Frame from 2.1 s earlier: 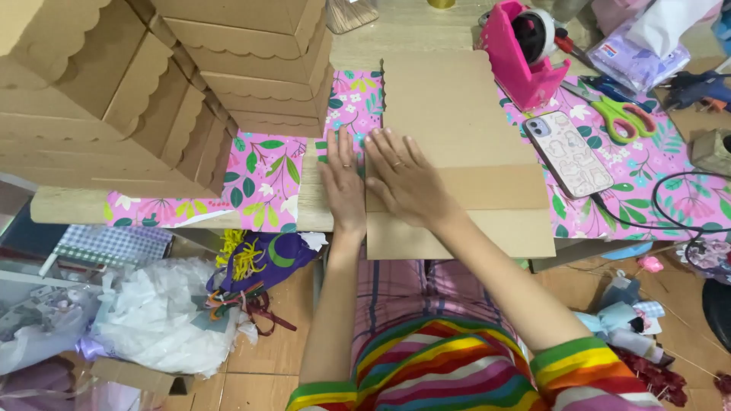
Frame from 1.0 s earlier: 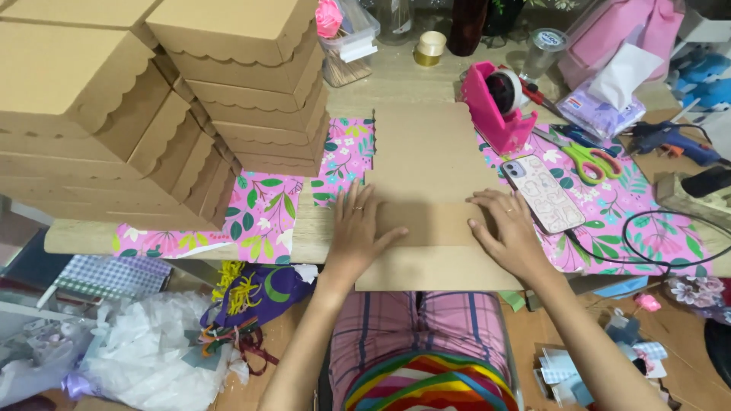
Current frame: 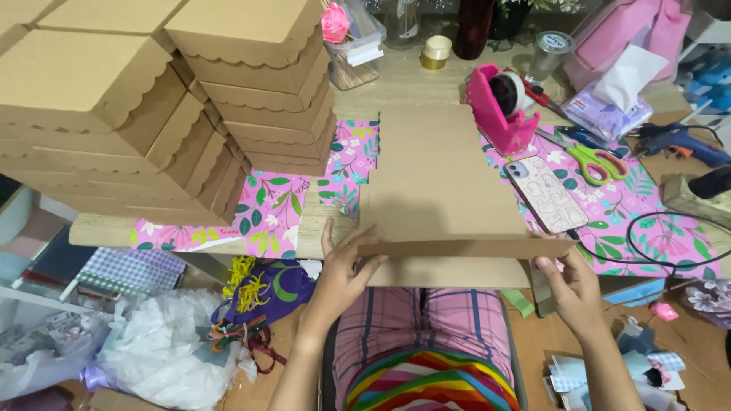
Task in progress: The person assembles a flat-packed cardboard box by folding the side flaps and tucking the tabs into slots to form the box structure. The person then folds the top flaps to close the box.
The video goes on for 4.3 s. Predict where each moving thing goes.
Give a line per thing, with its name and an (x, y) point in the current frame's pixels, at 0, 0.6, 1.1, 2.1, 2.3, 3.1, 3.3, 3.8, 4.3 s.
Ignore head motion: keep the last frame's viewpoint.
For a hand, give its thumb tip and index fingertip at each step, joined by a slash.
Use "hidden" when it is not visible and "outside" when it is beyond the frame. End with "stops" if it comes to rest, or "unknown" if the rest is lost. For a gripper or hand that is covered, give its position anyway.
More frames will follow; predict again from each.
flat brown cardboard box blank: (448, 232) (468, 208) (448, 214) (444, 218) (439, 217) (444, 222) (449, 221) (477, 186) (465, 192)
left hand: (386, 258)/(388, 241) (390, 203)/(381, 198) (390, 201)/(368, 183) (387, 208)/(376, 184) (359, 195)/(363, 181) (379, 228)/(367, 209) (376, 236)/(368, 221) (364, 220)/(375, 194) (402, 291)/(413, 247)
right hand: (542, 257)/(533, 241) (572, 192)/(564, 191) (516, 196)/(537, 173) (406, 211)/(427, 177) (396, 210)/(414, 177) (532, 251)/(536, 241) (525, 259)/(539, 244) (592, 216)/(605, 216) (579, 185)/(586, 190)

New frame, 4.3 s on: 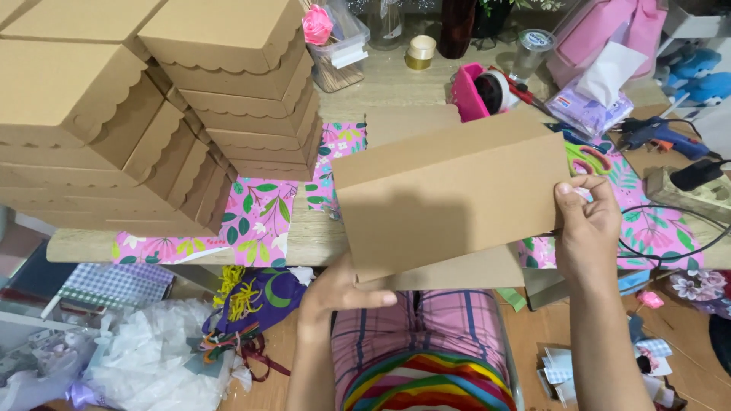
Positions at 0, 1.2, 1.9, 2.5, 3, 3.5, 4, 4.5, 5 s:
flat brown cardboard box blank: (452, 194) (424, 190) (416, 185) (419, 188) (419, 185) (423, 178) (443, 191) (446, 188) (445, 206)
left hand: (393, 298)/(402, 252) (383, 211)/(370, 206) (384, 206)/(360, 193) (374, 209)/(362, 189) (372, 214)/(360, 185) (381, 211)/(369, 175) (364, 185)/(363, 168) (405, 225)/(385, 214) (384, 237)/(342, 193)
right hand: (564, 184)/(572, 188) (481, 194)/(501, 180) (435, 203)/(446, 171) (376, 210)/(383, 175) (396, 185)/(395, 162) (530, 244)/(517, 219) (484, 239)/(486, 219) (497, 217)/(496, 207) (483, 278)/(509, 218)

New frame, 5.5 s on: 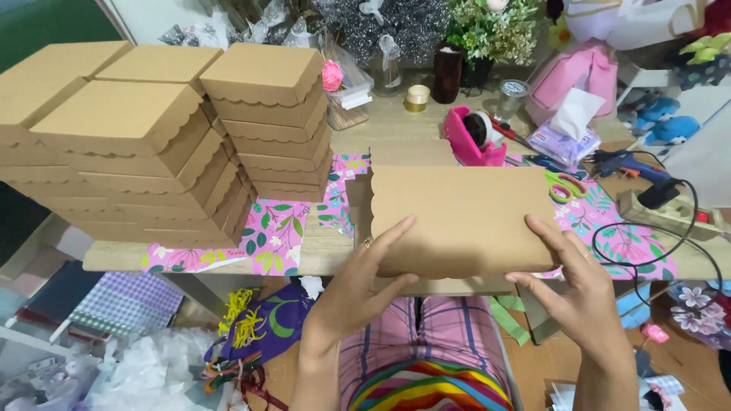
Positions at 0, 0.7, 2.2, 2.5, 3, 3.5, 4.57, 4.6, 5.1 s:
flat brown cardboard box blank: (457, 220) (463, 240) (430, 239) (429, 238) (362, 157) (392, 154) (399, 251) (398, 251) (398, 242)
left hand: (416, 275)/(411, 220) (418, 282)/(418, 252) (437, 293)/(423, 303) (428, 294)/(418, 308) (287, 217)/(295, 194) (259, 240)/(265, 221) (450, 322)/(441, 267) (448, 322)/(441, 269) (446, 310)/(446, 278)
right hand: (513, 278)/(530, 220) (540, 271)/(546, 244) (516, 298)/(493, 278) (530, 295)/(509, 277) (496, 278)/(497, 241) (482, 285)/(490, 244) (496, 286)/(473, 278) (500, 287)/(475, 279) (493, 252)/(483, 235)

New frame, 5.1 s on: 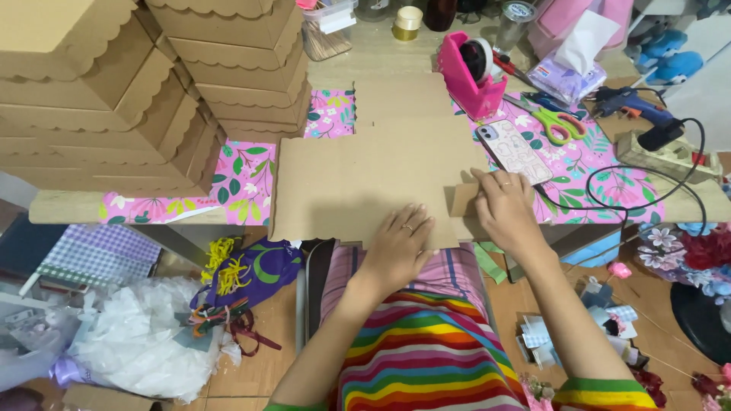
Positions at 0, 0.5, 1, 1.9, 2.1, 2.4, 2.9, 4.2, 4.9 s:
left hand: (432, 255)/(433, 222) (437, 247)/(435, 222) (438, 250)/(436, 222) (429, 185)/(421, 177) (426, 187)/(420, 165) (435, 179)/(431, 155) (462, 186)/(431, 154) (457, 197)/(426, 160) (421, 194)/(374, 155)
right hand: (483, 194)/(473, 177) (427, 178)/(437, 154) (438, 146)/(455, 127) (448, 113)/(436, 112) (448, 116)/(437, 115) (447, 132)/(438, 113) (442, 143)/(437, 113) (431, 158)/(433, 138) (402, 143)/(397, 114)

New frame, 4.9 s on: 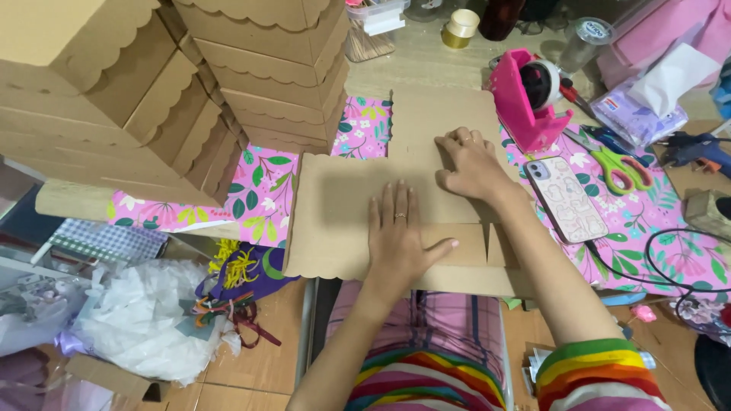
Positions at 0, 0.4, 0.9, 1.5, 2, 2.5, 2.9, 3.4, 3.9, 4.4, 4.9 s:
flat brown cardboard box blank: (405, 213) (404, 213) (407, 217) (407, 217) (411, 217) (412, 228) (431, 231) (434, 231) (437, 232) (433, 225) (436, 224)
left hand: (459, 247)/(411, 192) (459, 245)/(411, 192) (461, 245)/(404, 181) (458, 251)/(417, 194) (411, 306)/(404, 231) (384, 292)/(388, 250) (409, 292)/(409, 268) (414, 255)/(409, 221) (407, 257)/(409, 213) (401, 254)/(409, 217) (398, 255)/(407, 218)
right hand: (442, 177)/(440, 141) (439, 169)/(441, 140) (450, 193)/(425, 172) (442, 220)/(429, 194) (419, 205)/(425, 193) (428, 295)/(418, 247) (473, 318)/(452, 263) (475, 317)/(453, 270) (428, 305)/(422, 268) (432, 212)/(428, 182) (427, 177)/(418, 151)

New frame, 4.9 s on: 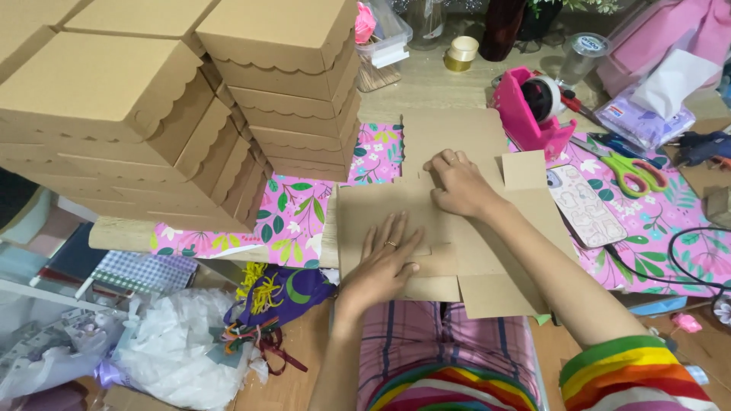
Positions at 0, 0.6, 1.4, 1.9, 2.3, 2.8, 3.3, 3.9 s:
flat brown cardboard box blank: (451, 235) (449, 237) (489, 249) (501, 228) (497, 229) stops
left hand: (416, 266)/(422, 230) (418, 267)/(420, 233) (404, 301)/(413, 270) (433, 283)/(445, 277) (418, 294)/(411, 270) (415, 289)/(398, 289) (409, 265)/(412, 251) (443, 268)/(417, 236)
right hand: (439, 191)/(429, 168) (433, 209)/(431, 203) (476, 247)/(459, 214) (477, 311)/(462, 273) (459, 300)/(454, 270) (456, 292)/(464, 280) (457, 267)/(458, 251) (445, 273)/(444, 223)

